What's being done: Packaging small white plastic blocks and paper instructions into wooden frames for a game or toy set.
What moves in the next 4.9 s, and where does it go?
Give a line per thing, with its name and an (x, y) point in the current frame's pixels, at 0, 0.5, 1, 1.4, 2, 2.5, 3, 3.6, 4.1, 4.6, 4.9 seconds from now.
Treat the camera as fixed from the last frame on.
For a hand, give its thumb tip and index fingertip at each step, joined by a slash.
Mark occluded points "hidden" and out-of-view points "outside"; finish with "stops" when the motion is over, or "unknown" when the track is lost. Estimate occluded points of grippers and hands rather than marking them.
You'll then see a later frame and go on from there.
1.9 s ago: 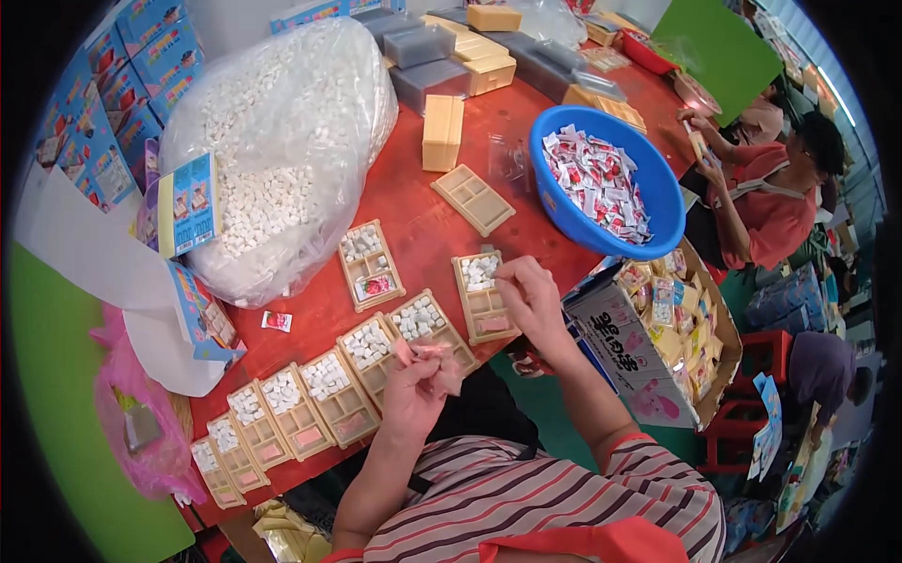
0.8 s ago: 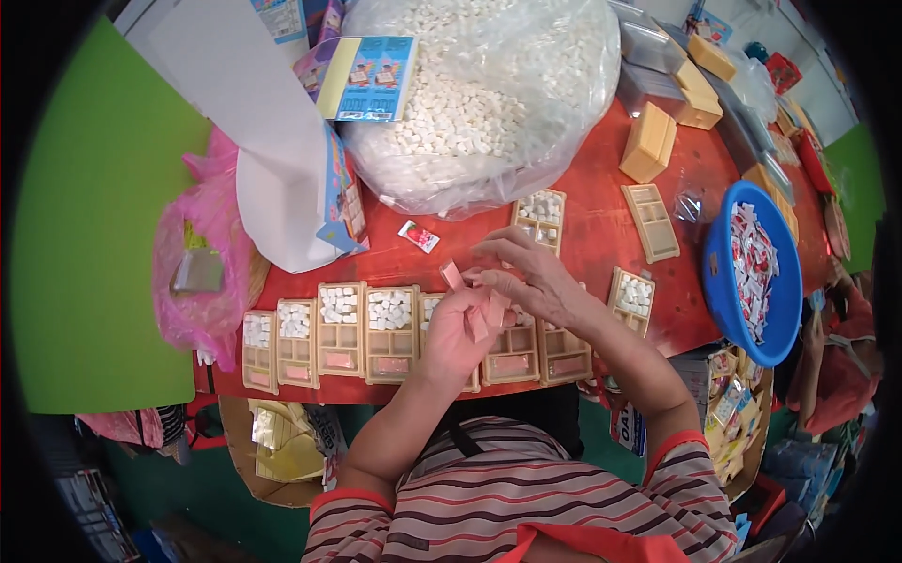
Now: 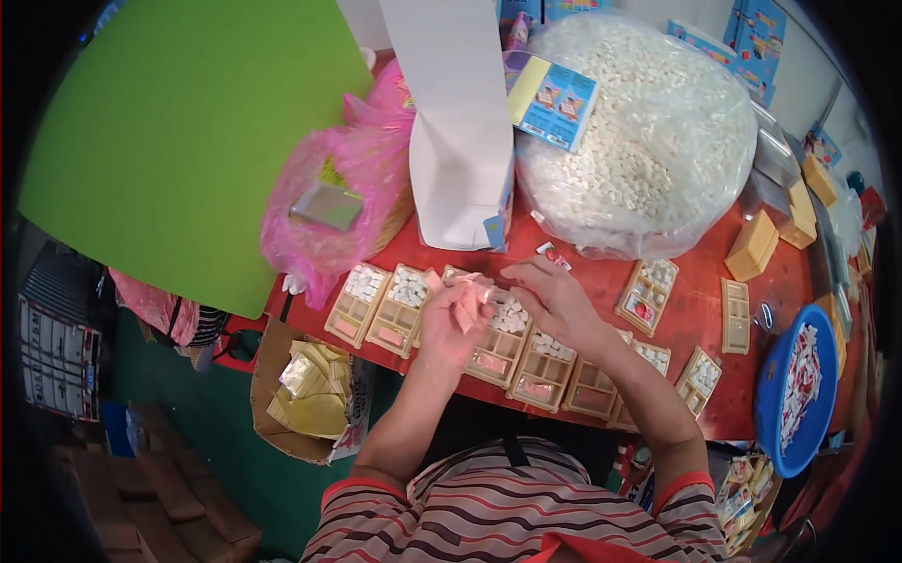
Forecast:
bunch of small pink packets: (462, 300) (412, 251) stops
empty wooden compartment tray: (734, 315) (734, 315) (734, 315) (734, 315) (734, 315) (734, 315) (727, 305) (694, 287) (701, 295) (709, 300) (709, 300)
bunch of thin yellow sticks: hidden hidden hidden hidden hidden hidden hidden hidden (271, 171) (331, 258) (503, 371)
left hand: (459, 281)/(468, 274) (406, 228)/(402, 209) (354, 201)/(357, 189) (344, 169)/(338, 170) (346, 161)/(334, 158) (348, 166)/(335, 164) (341, 157)/(339, 159) (298, 150)/(298, 154) (272, 157)/(277, 159) (330, 243)/(337, 246) (499, 353)/(509, 349)
right hand: (518, 290)/(511, 272) (514, 300)/(508, 290) (539, 323)/(530, 307) (549, 352)/(549, 338) (569, 369)/(572, 356) (592, 374)/(595, 359) (713, 332)/(718, 330) (690, 312)/(692, 310) (726, 319)/(725, 315) (649, 329)/(650, 318) (587, 367)/(585, 355)

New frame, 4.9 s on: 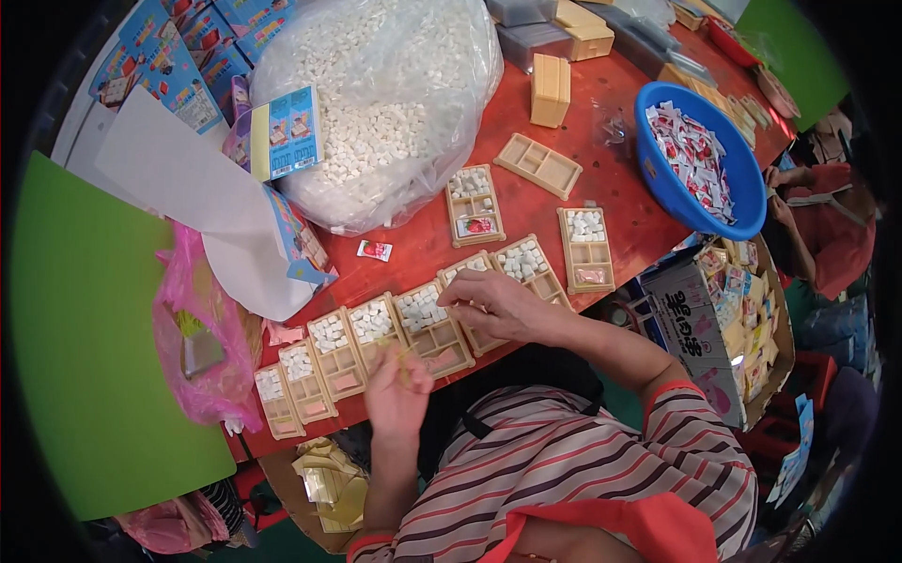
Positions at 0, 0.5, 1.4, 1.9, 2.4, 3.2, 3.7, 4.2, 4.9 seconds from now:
empty wooden compartment tray: (538, 166) (538, 166) (538, 166) (538, 166) (538, 166) (523, 165) (530, 166) (531, 172) (458, 239)
bunch of thin yellow sticks: (402, 366) (489, 314) (541, 229) (526, 221) (492, 251) (451, 292) (364, 287) (326, 328) (378, 258)
left hand: (387, 356)/(391, 347) (480, 303)/(491, 300) (533, 226)/(541, 223) (522, 215)/(531, 213) (480, 235)/(494, 235) (442, 284)/(454, 279) (362, 281)/(371, 281) (330, 317)/(337, 322) (367, 269)/(366, 249)
right hand: (457, 310)/(449, 301) (503, 304)/(494, 297) (564, 219)/(559, 214) (552, 190)/(546, 189) (503, 140)/(499, 138) (520, 173)/(516, 136) (537, 172)/(522, 137) (547, 184)/(523, 142) (495, 257)/(447, 210)

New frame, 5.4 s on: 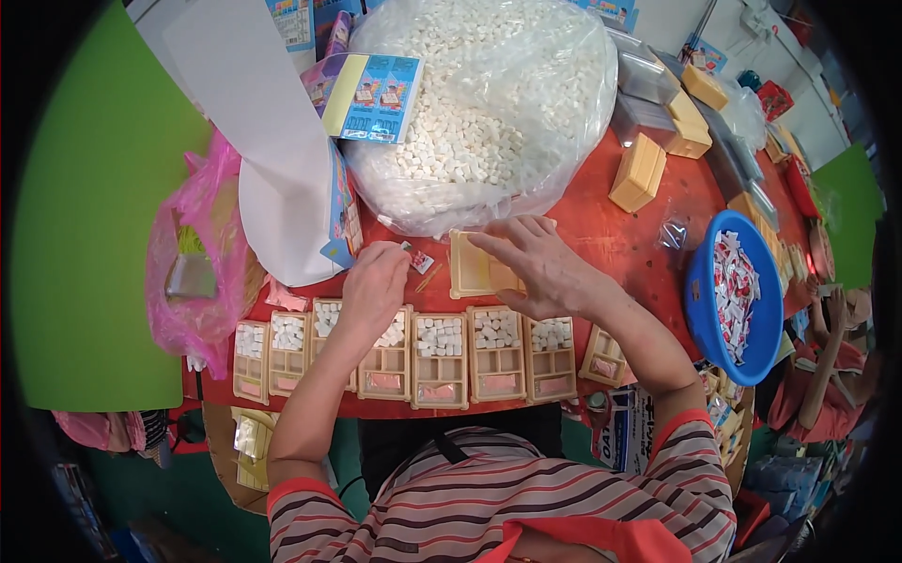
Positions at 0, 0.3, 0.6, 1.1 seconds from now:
empty wooden compartment tray: (489, 263) (454, 273) (460, 215) (433, 206)
left hand: (407, 264)/(407, 244) (402, 216)/(451, 224) (412, 199)/(465, 204) (411, 227)/(432, 202)
right hand: (506, 293)/(474, 233) (490, 300)/(439, 259) (499, 269)/(439, 244) (471, 181)/(456, 153)

